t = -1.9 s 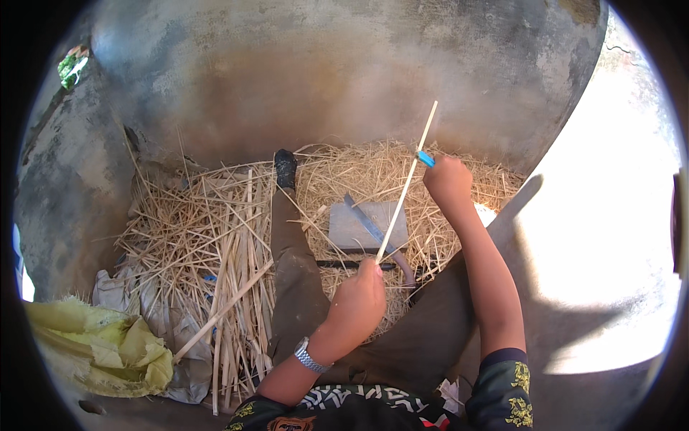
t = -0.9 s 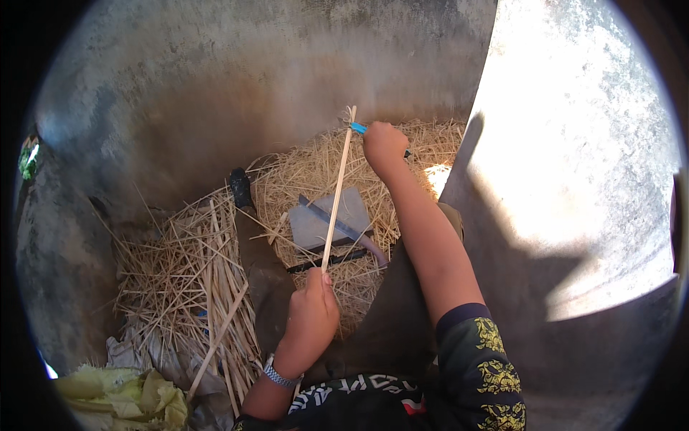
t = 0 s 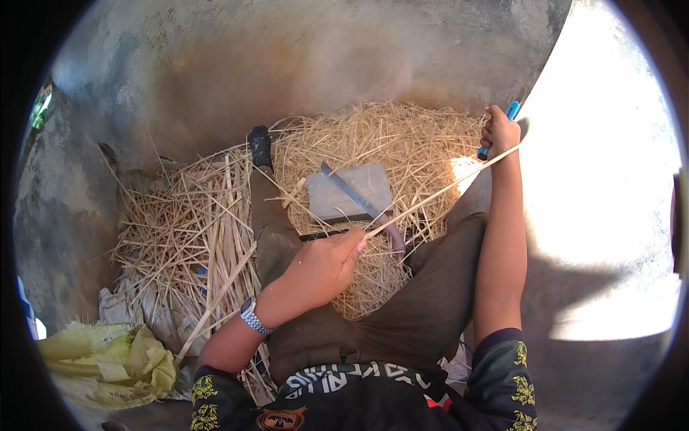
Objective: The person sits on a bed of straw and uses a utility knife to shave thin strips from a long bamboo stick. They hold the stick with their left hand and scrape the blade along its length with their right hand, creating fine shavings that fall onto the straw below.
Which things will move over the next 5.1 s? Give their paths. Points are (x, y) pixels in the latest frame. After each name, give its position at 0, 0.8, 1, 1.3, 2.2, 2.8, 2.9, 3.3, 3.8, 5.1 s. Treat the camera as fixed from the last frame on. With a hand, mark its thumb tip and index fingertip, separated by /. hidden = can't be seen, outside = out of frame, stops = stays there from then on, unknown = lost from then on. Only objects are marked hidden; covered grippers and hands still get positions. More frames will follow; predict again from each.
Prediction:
long bamboo stick: (439, 193) (368, 246) (363, 245) (379, 234) (427, 239) (423, 232) (426, 227) (396, 176) (365, 159) (314, 143)
blue utility knife: (508, 116) (509, 232) (486, 256) (458, 271) (389, 286) (391, 287) (390, 286) (368, 258) (413, 209) (333, 138)
left hand: (363, 246)/(359, 243) (311, 266)/(318, 250) (320, 261)/(326, 240) (357, 255)/(361, 240) (375, 285)/(373, 285) (368, 289)/(364, 290) (368, 291)/(363, 291) (341, 274)/(339, 273) (313, 267)/(316, 276) (308, 258)/(309, 265)
right hand: (489, 108)/(491, 116) (513, 207)/(500, 227) (510, 228)/(476, 238) (486, 248)/(452, 260) (387, 293)/(402, 293) (385, 295)/(402, 297) (382, 293)/(401, 292) (357, 266)/(384, 258) (398, 200)/(411, 210) (350, 123)/(353, 129)

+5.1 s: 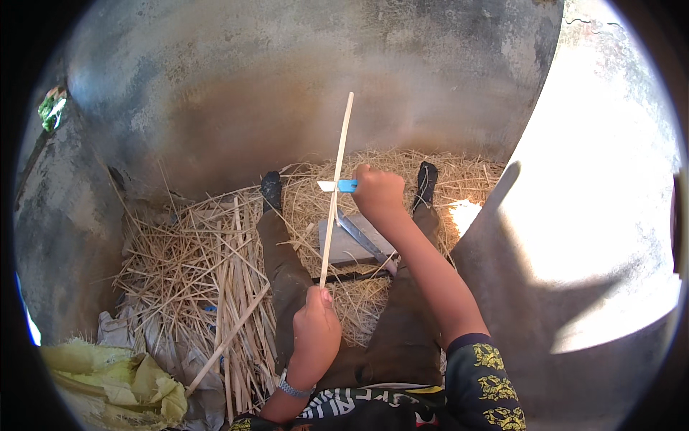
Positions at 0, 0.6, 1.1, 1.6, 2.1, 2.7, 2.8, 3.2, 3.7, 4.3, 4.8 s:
long bamboo stick: (335, 192) (429, 251) (389, 235) (372, 223) (371, 225) (408, 217) (411, 222) (425, 249) (405, 221) (409, 225) (451, 229)
blue utility knife: (348, 186) (446, 213) (385, 270) (349, 294) (375, 234) (412, 246) (398, 274) (463, 190) (398, 279) (406, 263) (494, 185)
left hand: (330, 296)/(329, 302) (378, 335)/(376, 345) (351, 329)/(356, 342) (340, 316)/(337, 320) (344, 313)/(341, 317) (366, 315)/(366, 325) (371, 314)/(369, 323) (378, 341)/(373, 351) (364, 330)/(370, 351) (364, 331)/(364, 352) (378, 336)/(379, 356)
right hand: (364, 173)/(366, 178) (430, 221)/(434, 227) (387, 273)/(393, 271) (349, 288)/(359, 293) (384, 236)/(386, 238) (409, 237)/(419, 243) (398, 267)/(405, 269) (455, 201)/(459, 198) (404, 257)/(411, 259) (410, 254)/(413, 253) (480, 183)/(485, 196)

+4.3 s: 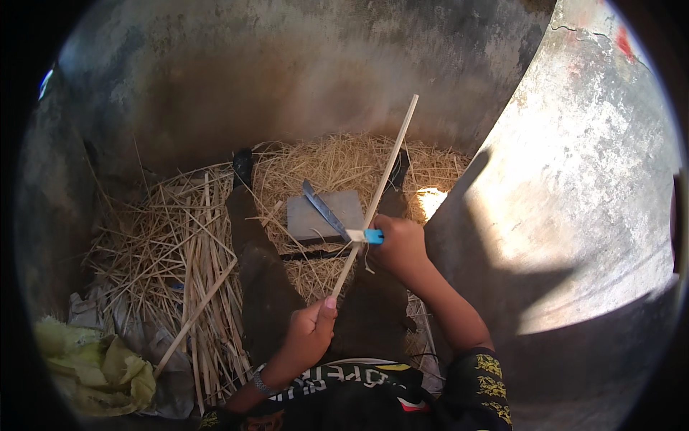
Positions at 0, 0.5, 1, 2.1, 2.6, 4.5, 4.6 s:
long bamboo stick: (377, 197) (417, 201) (377, 194) (383, 210) (389, 196) (424, 244) (438, 244)
blue utility knife: (372, 236) (461, 168) (362, 260) (470, 118) (379, 254) (489, 168) (501, 154)
left hand: (331, 301)/(331, 324) (345, 305)/(346, 327) (325, 287)/(329, 309) (329, 300)/(330, 319) (333, 284)/(333, 308) (352, 326)/(345, 349) (352, 328)/(345, 351)
right hand: (376, 227)/(379, 227) (448, 165)/(451, 178) (361, 245)/(370, 252) (457, 127)/(459, 134) (379, 235)/(387, 247) (477, 169)/(472, 179) (481, 163)/(478, 175)

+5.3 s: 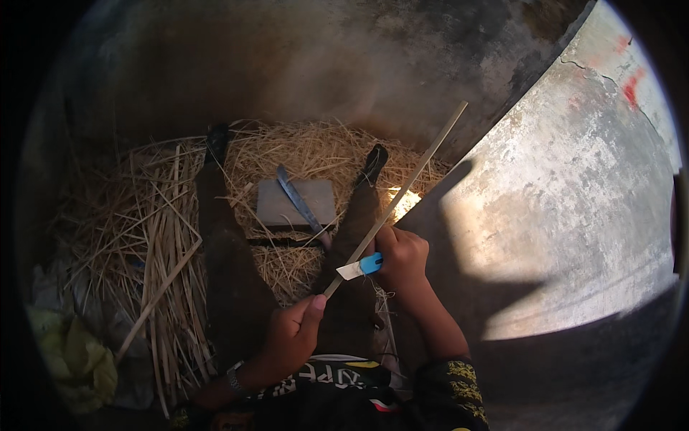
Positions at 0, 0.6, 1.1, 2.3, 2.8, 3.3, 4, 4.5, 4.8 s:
long bamboo stick: (396, 199) (400, 231) (385, 191) (371, 174) (415, 219) (377, 193) (390, 204) (360, 178) (354, 181)
blue utility knife: (370, 264) (419, 234) (380, 227) (351, 230) (475, 158) (448, 162) (430, 172) (352, 225) (384, 171)
left hand: (321, 301)/(326, 318) (326, 309)/(319, 333) (325, 303)/(318, 316) (313, 285)/(312, 306) (336, 312)/(325, 326) (312, 301)/(307, 314) (319, 308)/(313, 322) (307, 295)/(303, 309) (302, 296)/(300, 309)
right hand: (370, 236)/(379, 243) (416, 216)/(421, 221) (397, 193)/(400, 211) (353, 213)/(361, 218) (464, 157)/(464, 162) (433, 157)/(434, 163) (415, 174)/(417, 176) (357, 202)/(365, 208) (388, 159)/(394, 164)

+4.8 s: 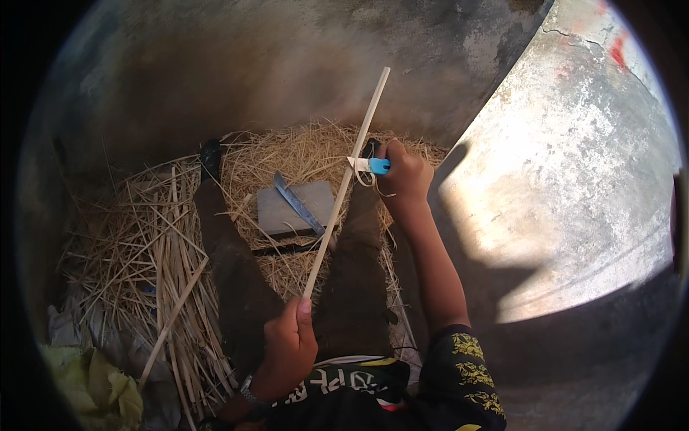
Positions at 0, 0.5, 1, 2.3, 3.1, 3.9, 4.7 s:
long bamboo stick: (347, 180) (367, 189) (364, 175) (358, 169) (362, 154) (359, 168) (378, 174)
blue utility knife: (378, 166) (449, 119) (361, 227) (380, 153) (370, 180) (352, 218) (415, 141)
left hand: (308, 301)/(308, 315) (313, 305)/(314, 324) (322, 297)/(323, 316) (323, 279)/(325, 290) (324, 271)/(323, 283) (314, 268)/(322, 283) (320, 287)/(326, 306)
right hand: (380, 153)/(387, 157) (434, 116)/(433, 124) (356, 208)/(367, 215) (372, 159)/(376, 160) (359, 176)/(366, 177) (352, 218)/(356, 211) (406, 147)/(411, 152)

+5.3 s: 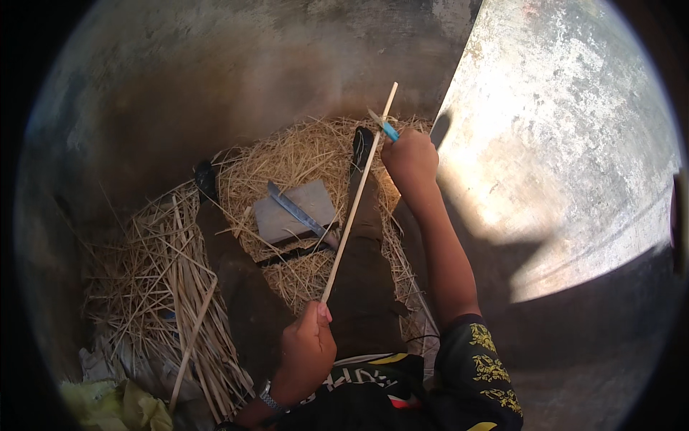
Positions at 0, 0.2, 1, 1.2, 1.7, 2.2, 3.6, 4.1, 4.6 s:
long bamboo stick: (361, 191) (353, 175) (370, 187) (363, 192) (378, 208) (372, 206) (341, 206) (357, 223) (354, 197)
blue utility knife: (390, 131) (365, 174) (366, 240) (384, 158) (417, 135) (413, 163) (385, 173) (393, 152) (353, 241)
left hand: (321, 304)/(324, 317) (317, 296)/(323, 314) (331, 302)/(331, 320) (330, 311)/(328, 329) (332, 319)/(328, 335) (314, 312)/(308, 321) (297, 310)/(301, 328) (314, 325)/(312, 344) (303, 302)/(307, 324)
right hand: (383, 150)/(389, 154) (368, 178)/(378, 178) (367, 226)/(372, 227) (387, 163)/(393, 167) (413, 148)/(418, 154) (412, 173)/(417, 171) (379, 174)/(386, 175) (388, 162)/(391, 164) (342, 234)/(353, 238)

